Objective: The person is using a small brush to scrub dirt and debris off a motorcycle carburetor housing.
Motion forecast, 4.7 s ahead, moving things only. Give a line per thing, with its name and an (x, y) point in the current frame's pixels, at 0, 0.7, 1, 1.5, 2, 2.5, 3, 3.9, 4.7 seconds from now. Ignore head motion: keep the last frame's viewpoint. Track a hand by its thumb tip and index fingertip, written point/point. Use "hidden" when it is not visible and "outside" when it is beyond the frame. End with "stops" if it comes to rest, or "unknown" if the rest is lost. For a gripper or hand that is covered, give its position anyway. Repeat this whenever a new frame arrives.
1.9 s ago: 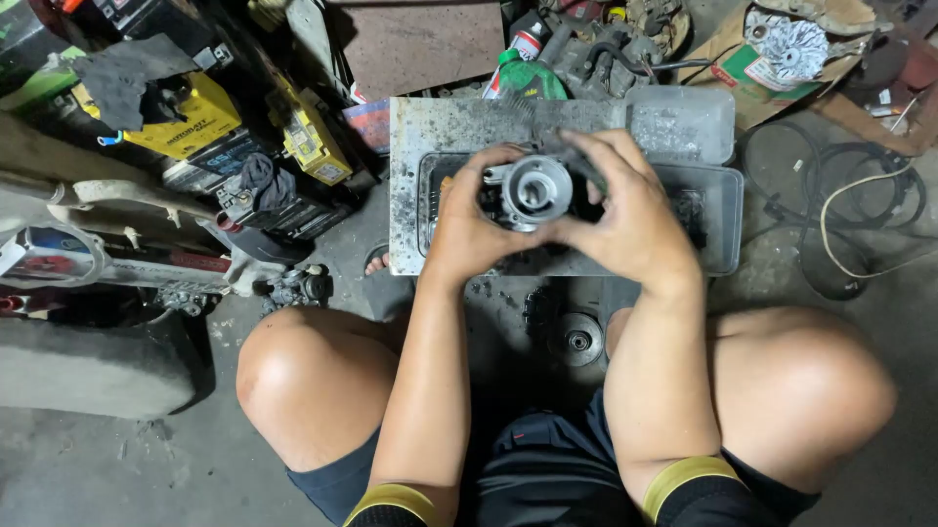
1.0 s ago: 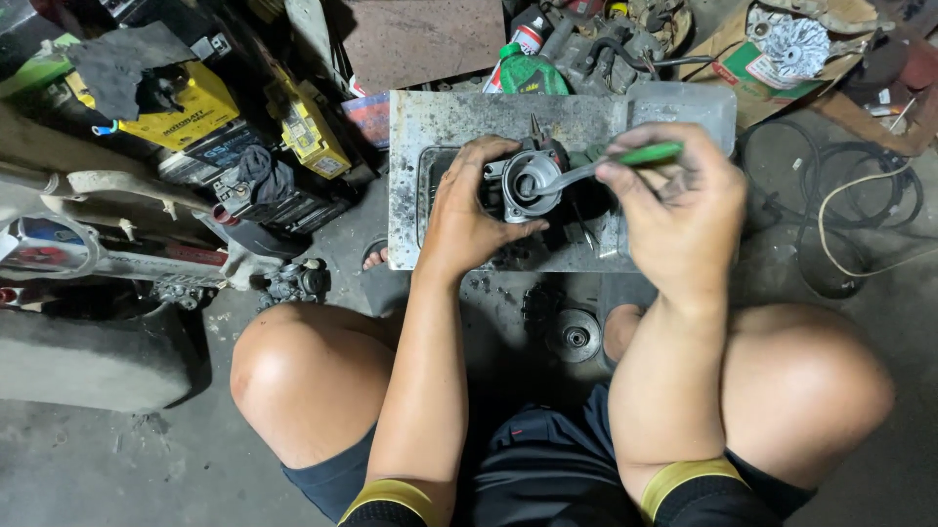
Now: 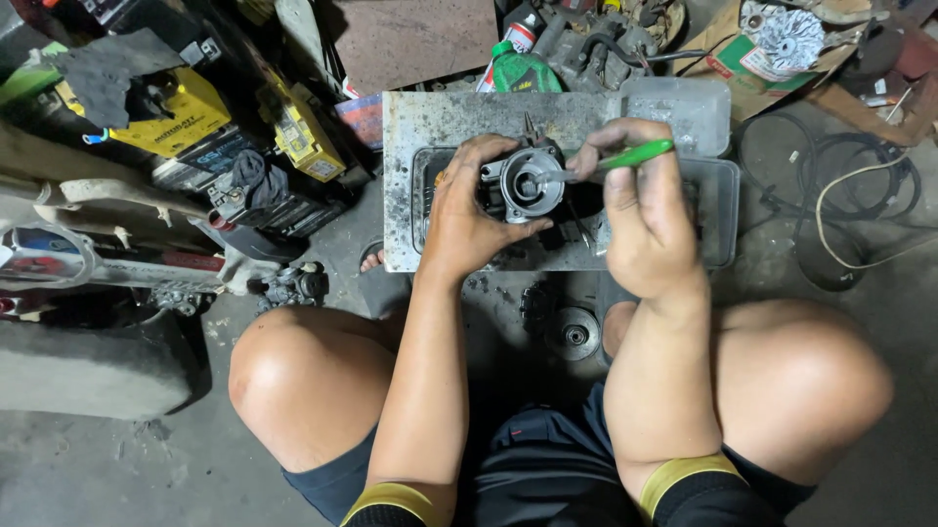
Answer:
silver metal carburetor housing: (529, 183) (534, 185) (527, 181) (531, 180) (535, 180) (522, 174) (525, 177) (476, 162) (421, 146)
green-handled toothbrush: (604, 164) (591, 182) (629, 176) (596, 174) (598, 180) (591, 179) (619, 168) (569, 127) (534, 190)
left hand: (551, 222)/(514, 148) (552, 228)/(522, 149) (542, 224)/(512, 148) (547, 222)/(517, 147) (556, 218)/(521, 146) (546, 212)/(504, 139) (554, 230)/(504, 132) (446, 143)/(434, 126) (418, 142)/(374, 133)
right hand: (617, 170)/(600, 141) (589, 176)/(599, 164) (644, 169)/(664, 154) (597, 169)/(608, 158) (581, 169)/(613, 172) (582, 177)/(605, 177) (643, 166)/(664, 148) (614, 159)/(612, 104) (570, 197)/(556, 198)

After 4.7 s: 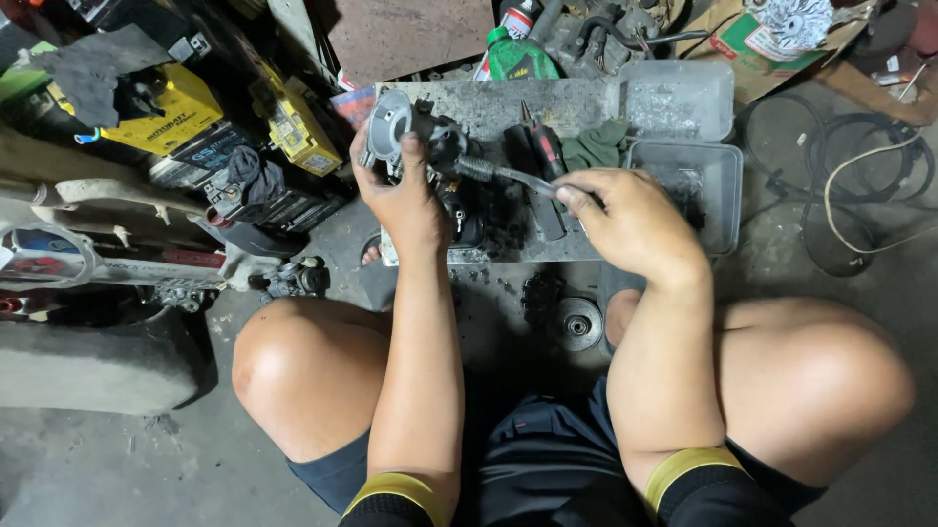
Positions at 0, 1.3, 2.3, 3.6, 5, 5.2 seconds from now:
silver metal carburetor housing: (412, 138) (468, 147) (475, 150) (465, 144) (437, 132) (447, 135)
left hand: (408, 133)/(364, 125) (516, 159)/(444, 118) (522, 172)/(454, 123) (503, 147)/(440, 114) (488, 145)/(407, 105) (503, 148)/(422, 104)
right hand: (565, 187)/(550, 188) (553, 213)/(539, 205) (558, 186)/(552, 212) (546, 210)/(538, 208) (566, 203)/(549, 207) (551, 188)/(537, 186)

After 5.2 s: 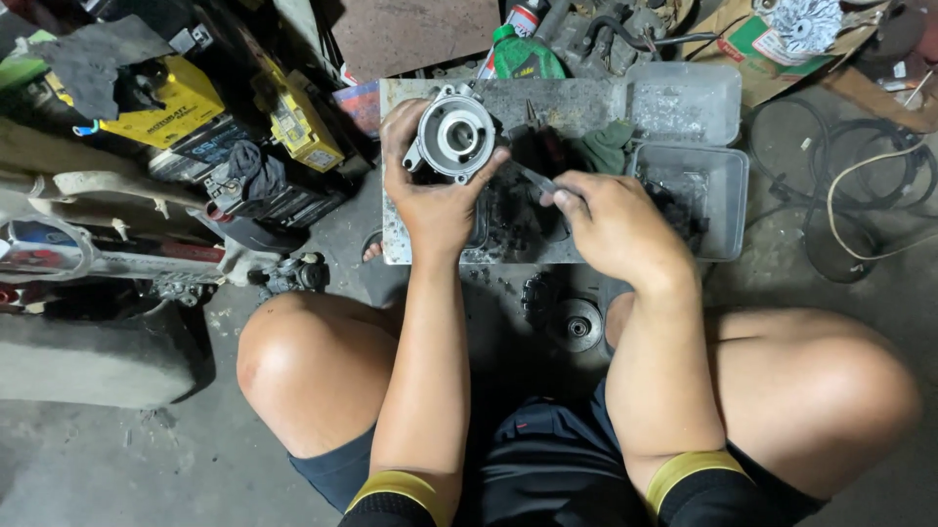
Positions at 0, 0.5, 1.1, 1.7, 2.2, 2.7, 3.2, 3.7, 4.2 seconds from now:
silver metal carburetor housing: (453, 138) (452, 134) (444, 131) (490, 145) (498, 149) (507, 150) (468, 137) (439, 134) (436, 131)
green-handled toothbrush: (539, 183) (533, 192) (545, 183) (556, 189) (568, 186) (560, 189) (555, 189) (540, 184) (544, 193)
left hand: (510, 151)/(428, 105) (496, 145)/(428, 108) (497, 141)/(413, 104) (540, 159)/(466, 114) (548, 165)/(476, 119) (549, 167)/(489, 120) (520, 149)/(440, 106) (485, 142)/(403, 105) (472, 139)/(392, 106)
right hand: (557, 192)/(542, 189) (554, 208)/(534, 213) (571, 199)/(551, 198) (574, 200)/(561, 197) (590, 194)/(572, 208) (576, 199)/(561, 212) (586, 209)/(566, 205) (562, 198)/(542, 192) (578, 208)/(557, 201)

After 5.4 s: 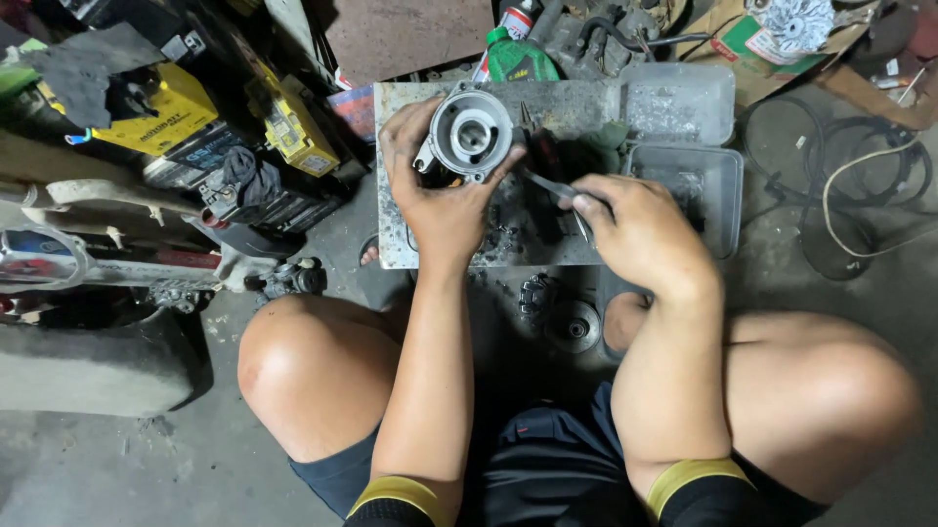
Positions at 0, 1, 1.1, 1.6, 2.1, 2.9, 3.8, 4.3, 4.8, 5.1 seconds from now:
silver metal carburetor housing: (469, 136) (461, 131) (462, 129) (450, 125) (445, 129) (452, 134) (457, 135) (447, 139) (452, 146) (460, 150)
green-handled toothbrush: (555, 187) (549, 188) (548, 180) (547, 175) (521, 188) (532, 182) (533, 178) (543, 183) stops
left hand: (516, 144)/(442, 104) (501, 140)/(443, 106) (501, 138)/(443, 103) (497, 135)/(426, 89) (492, 136)/(413, 98) (498, 146)/(418, 105) (506, 152)/(428, 102) (492, 149)/(417, 107) (498, 163)/(423, 115) (508, 173)/(436, 116)
right hand: (578, 198)/(565, 203) (575, 199)/(560, 202) (570, 190)/(560, 180) (572, 195)/(554, 206) (536, 214)/(526, 229) (556, 203)/(542, 214) (547, 190)/(540, 184) (567, 200)/(564, 188) (572, 207)/(553, 209) (571, 206)/(551, 214)

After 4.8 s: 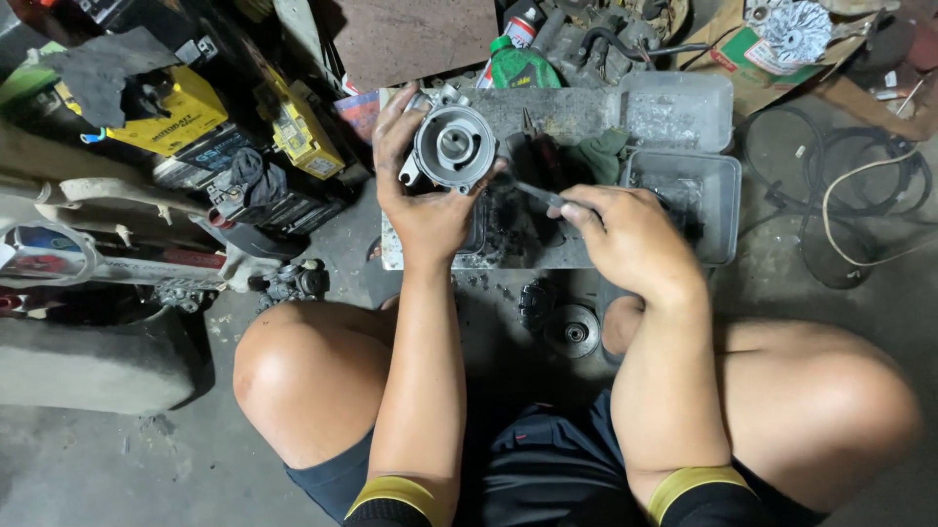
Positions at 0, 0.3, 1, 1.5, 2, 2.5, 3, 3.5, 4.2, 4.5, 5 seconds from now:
silver metal carburetor housing: (453, 145) (461, 149) (479, 161) (433, 146) (408, 144) (409, 141) (420, 139) (421, 135) (431, 132) (435, 133) (441, 139)
green-handled toothbrush: (539, 195) (540, 190) (538, 190) (530, 202) (518, 186) (517, 195) (537, 182) (545, 189) (536, 190) (539, 194) (545, 197)
left hand: (498, 163)/(426, 115) (507, 172)/(438, 116) (523, 189)/(458, 129) (478, 165)/(401, 119) (442, 149)/(359, 125) (451, 146)/(362, 121) (467, 148)/(383, 113) (466, 141)/(396, 107) (475, 144)/(412, 108) (473, 138)/(420, 112) (482, 139)/(414, 111)
right hand: (570, 208)/(552, 210) (570, 207)/(550, 215) (544, 200)/(557, 220) (559, 218)/(543, 233) (545, 208)/(532, 215) (538, 207)/(525, 214) (566, 200)/(558, 202) (571, 203)/(564, 199) (566, 204)/(557, 199) (568, 201)/(558, 198) (581, 204)/(572, 194)

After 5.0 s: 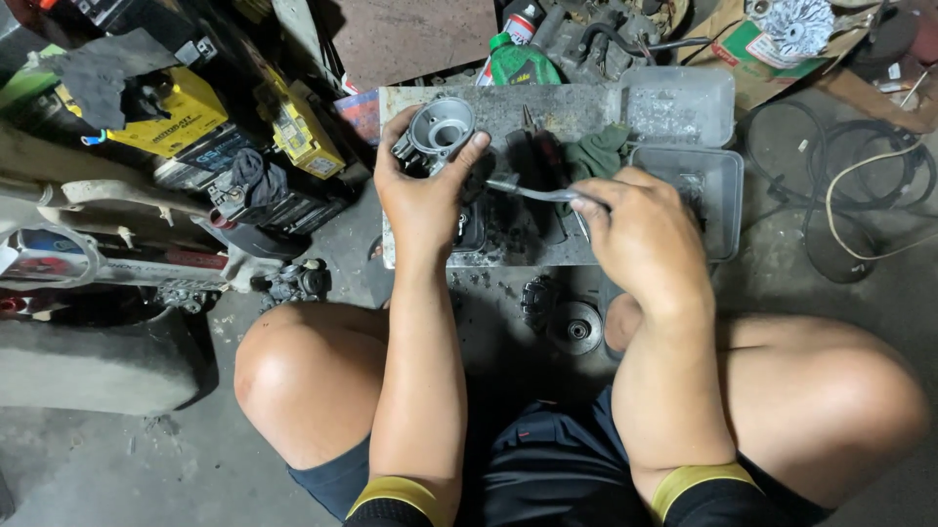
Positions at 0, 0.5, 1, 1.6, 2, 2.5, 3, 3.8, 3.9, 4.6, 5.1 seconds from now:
silver metal carburetor housing: (440, 138) (443, 144) (444, 147) (451, 150) (432, 142) (449, 137) (447, 138) (445, 137) (426, 136) (414, 141) (428, 147)
green-handled toothbrush: (545, 195) (546, 198) (548, 199) (555, 195) (551, 178) (530, 187) (537, 189) (543, 190) (548, 183) (532, 182) (519, 196)
left hand: (481, 137)/(413, 109) (484, 141)/(419, 119) (484, 141)/(422, 124) (493, 145)/(429, 126) (467, 132)/(411, 125) (480, 137)/(420, 107) (487, 140)/(415, 110) (486, 139)/(412, 107) (465, 135)/(394, 108) (422, 141)/(367, 120) (442, 163)/(386, 120)
right hand: (581, 201)/(572, 191) (576, 206)/(570, 193) (574, 210)/(568, 195) (578, 208)/(574, 192) (585, 196)/(577, 191) (545, 200)/(537, 195) (560, 202)/(549, 200) (577, 193)/(559, 193) (588, 188)/(571, 189) (559, 202)/(549, 185) (543, 217)/(527, 210)

